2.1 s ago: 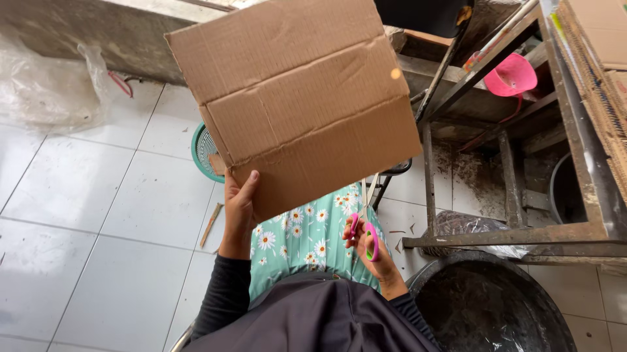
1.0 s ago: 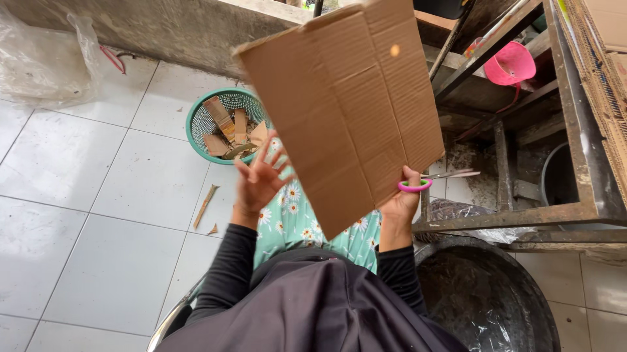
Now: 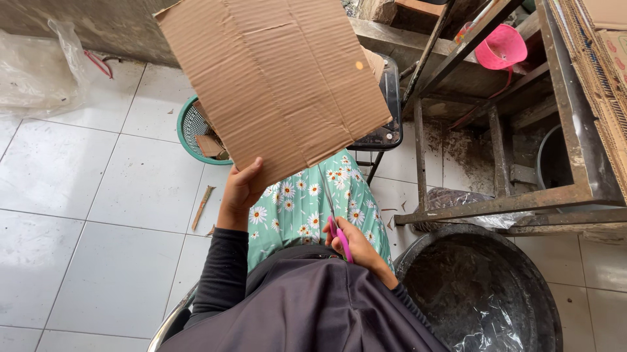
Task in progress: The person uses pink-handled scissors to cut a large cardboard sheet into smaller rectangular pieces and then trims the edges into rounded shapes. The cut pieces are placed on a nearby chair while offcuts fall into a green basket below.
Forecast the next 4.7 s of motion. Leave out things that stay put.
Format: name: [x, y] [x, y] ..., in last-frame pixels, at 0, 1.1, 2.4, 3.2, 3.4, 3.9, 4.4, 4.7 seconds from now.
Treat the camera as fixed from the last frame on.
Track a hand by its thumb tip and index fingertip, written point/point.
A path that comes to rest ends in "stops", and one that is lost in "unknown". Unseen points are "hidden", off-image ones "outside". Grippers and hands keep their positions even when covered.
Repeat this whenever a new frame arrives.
pink-handled scissors: [335, 223] [335, 207] [327, 208] [340, 206] [343, 203] [345, 197] [324, 212] [353, 217]
large creased cardboard sheet: [276, 83] [310, 85] [320, 91] [357, 105] [353, 106] [362, 112] [362, 98] [267, 61]
left hand: [257, 160]/[261, 147] [255, 145]/[250, 127] [253, 133]/[236, 114] [277, 149]/[261, 125] [281, 152]/[265, 128] [287, 155]/[271, 132] [264, 109]/[264, 111] [199, 61]/[201, 61]
right hand: [332, 241]/[324, 231] [332, 224]/[333, 229] [319, 223]/[320, 227] [329, 217]/[334, 229] [341, 219]/[341, 231] [340, 209]/[338, 217] [327, 223]/[318, 227] [367, 235]/[334, 242]

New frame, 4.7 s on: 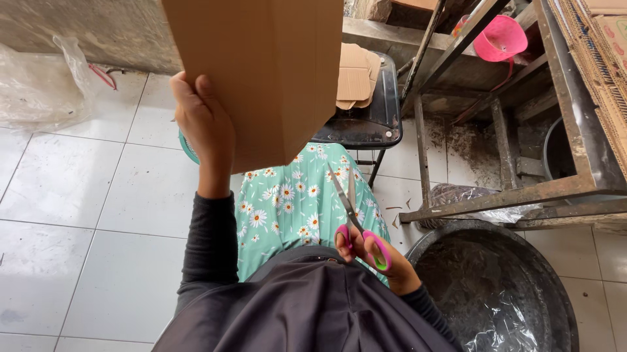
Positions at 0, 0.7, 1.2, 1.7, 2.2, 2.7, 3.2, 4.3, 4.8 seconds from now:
pink-handled scissors: [355, 223] [348, 203] [339, 197] [339, 190] [341, 170] [340, 163] [338, 155] [344, 131] [348, 114]
large creased cardboard sheet: [265, 76] [356, 120] [350, 123] [349, 121] [341, 117] [341, 123] [321, 130] [314, 135] [312, 133]
left hand: [200, 79]/[203, 79] [287, 145]/[283, 147] [274, 118]/[272, 118] [273, 111]/[268, 121] [279, 109]/[273, 116] [282, 111]/[274, 117] [281, 116]/[275, 123] [287, 114]/[281, 125] [291, 110]/[284, 121]
right hand: [368, 239]/[337, 248] [353, 212]/[326, 216] [335, 210]/[320, 193] [332, 198]/[330, 208] [336, 176]/[339, 187] [329, 166]/[335, 178] [337, 159]/[335, 174] [345, 127]/[334, 141] [349, 111]/[338, 128]

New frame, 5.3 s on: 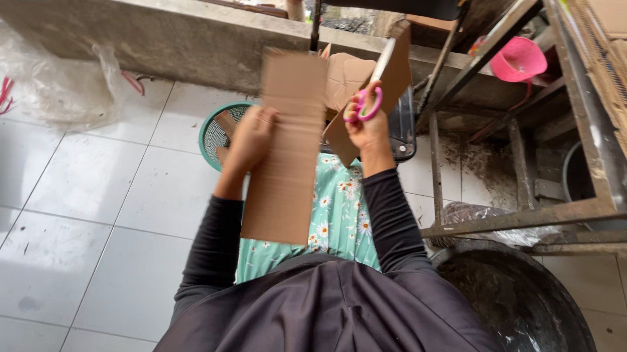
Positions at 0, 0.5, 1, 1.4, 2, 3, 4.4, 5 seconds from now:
pink-handled scissors: [372, 86] [296, 170] [285, 158] [279, 155] [255, 166] [240, 146] [247, 178] [258, 161]
large creased cardboard sheet: [377, 93] [372, 123] stops
narrow corrugated cardboard piece: [286, 147] [186, 137] [219, 122] [226, 119] [195, 142] [197, 137] [186, 165] [204, 149]
left hand: [271, 112]/[270, 119] [147, 123]/[156, 123] [186, 105]/[187, 95] [267, 169]/[264, 153] [228, 144]/[225, 145] [227, 137]/[228, 139] [219, 152]/[229, 156] [170, 137]/[154, 129]
right hand: [375, 84]/[355, 95] [285, 176]/[287, 170] [286, 167]/[285, 175] [277, 162]/[276, 172] [252, 171]/[256, 184] [231, 142]/[240, 163] [238, 184]/[242, 189] [250, 177]/[258, 171]

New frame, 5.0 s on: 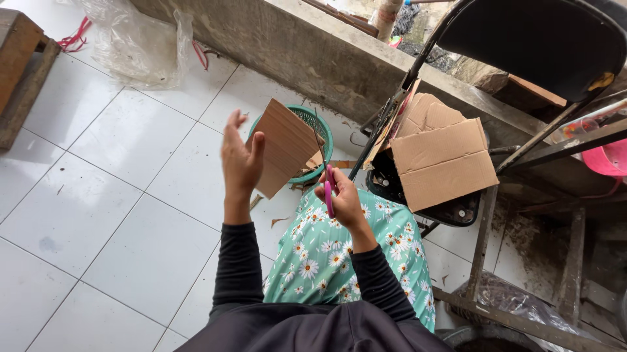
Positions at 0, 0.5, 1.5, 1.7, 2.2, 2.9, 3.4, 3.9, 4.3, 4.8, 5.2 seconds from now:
pink-handled scissors: [326, 174] [319, 183] [325, 173] [325, 170] [354, 143] [319, 172] [329, 168] [329, 161] [330, 156] [315, 148] [314, 164]
narrow corrugated cardboard piece: [279, 147] [275, 173] [266, 150] [259, 147] [286, 123] [256, 133] [264, 127] [263, 124] [260, 100] [249, 108] [280, 154]
left hand: [262, 132]/[246, 117] [262, 132]/[262, 145] [276, 113]/[269, 122] [283, 108]/[273, 117] [276, 133]/[231, 135] [292, 148]/[292, 143] [298, 151]/[300, 147] [298, 148]/[301, 147] [286, 140]/[288, 140] [267, 149]/[253, 127] [256, 141]/[263, 144]
right hand: [314, 188]/[322, 183] [309, 190]/[310, 193] [315, 176]/[317, 182] [315, 172]/[317, 183] [327, 146]/[337, 146] [309, 177]/[308, 180] [320, 172]/[320, 181] [321, 164]/[323, 179] [322, 159]/[323, 172] [309, 151]/[306, 161] [300, 178]/[307, 174]

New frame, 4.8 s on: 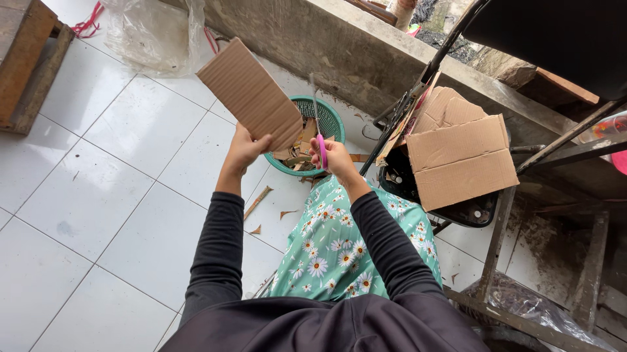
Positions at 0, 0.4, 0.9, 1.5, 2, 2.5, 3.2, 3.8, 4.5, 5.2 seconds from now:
pink-handled scissors: [319, 137] [318, 153] [321, 164] [330, 164] [332, 167] [337, 165] [339, 145] [330, 160] [325, 145] [371, 127]
narrow corrugated cardboard piece: [251, 95] [283, 143] [289, 144] [292, 142] [287, 137] [281, 144] [303, 114] [269, 106] [269, 101] [308, 139]
left hand: [270, 137]/[255, 115] [258, 130]/[266, 132] [262, 131]/[266, 133] [265, 123]/[267, 126] [274, 111]/[274, 110] [285, 116]/[280, 116] [255, 130]/[245, 156] [295, 136]/[278, 126] [291, 133]/[276, 131] [242, 133]/[226, 127]
right hand: [313, 139]/[310, 150] [304, 168]/[311, 164] [313, 169]/[314, 173] [322, 168]/[324, 182] [325, 172]/[325, 184] [328, 171]/[328, 183] [332, 150]/[328, 161] [321, 164]/[325, 176] [315, 146]/[314, 156] [353, 147]/[355, 140]

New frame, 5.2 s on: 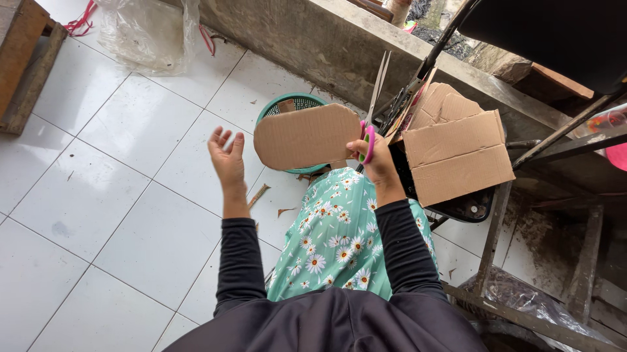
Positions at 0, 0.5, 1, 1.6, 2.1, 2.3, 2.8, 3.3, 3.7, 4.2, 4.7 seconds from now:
pink-handled scissors: [370, 124] [342, 157] [331, 164] [339, 165] [342, 168] [342, 168] [343, 168] [340, 168] [332, 159] [336, 145] [473, 197]
large creased cardboard sheet: [458, 158] [458, 158] [458, 158] [458, 158] [458, 158] [458, 158] [458, 158] [458, 158] [458, 158] [458, 158] [449, 141]
narrow corrugated cardboard piece: [307, 137] [285, 142] [295, 145] [302, 142] [293, 144] [286, 142] [280, 145] [271, 144] [265, 146] [261, 133] [334, 101]
left hand: [239, 131]/[223, 124] [262, 129]/[265, 135] [269, 136]/[272, 141] [275, 127]/[277, 131] [279, 119]/[275, 120] [278, 117]/[275, 116] [287, 119]/[277, 120] [286, 121]/[276, 122] [282, 122]/[272, 125] [250, 104]/[248, 108] [312, 107]/[312, 104]
right hand: [352, 145]/[354, 137] [328, 162]/[327, 159] [321, 172]/[323, 177] [331, 169]/[334, 175] [331, 173]/[336, 181] [331, 175]/[336, 182] [333, 174]/[338, 181] [329, 176]/[336, 183] [329, 171]/[334, 176] [330, 150]/[325, 160] [451, 184]/[464, 189]

